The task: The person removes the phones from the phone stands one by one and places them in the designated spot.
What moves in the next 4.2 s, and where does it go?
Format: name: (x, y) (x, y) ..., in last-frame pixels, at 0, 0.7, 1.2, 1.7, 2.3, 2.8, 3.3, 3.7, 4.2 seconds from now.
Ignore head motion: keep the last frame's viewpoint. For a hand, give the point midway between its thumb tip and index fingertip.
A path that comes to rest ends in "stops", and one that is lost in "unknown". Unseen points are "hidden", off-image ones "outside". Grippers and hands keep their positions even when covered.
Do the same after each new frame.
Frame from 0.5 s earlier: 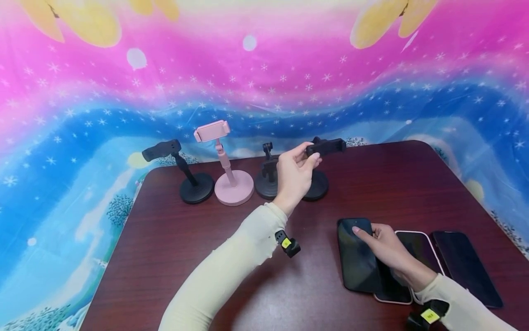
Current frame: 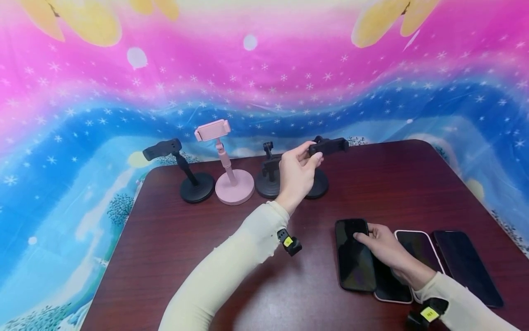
left hand: (323, 147) (324, 148) (324, 148) (324, 148) (324, 148) (323, 148) (320, 152) (322, 166) (313, 182)
right hand: (354, 235) (352, 236) (352, 235) (351, 235) (350, 236) (350, 237) (349, 236) (349, 235) (348, 224)

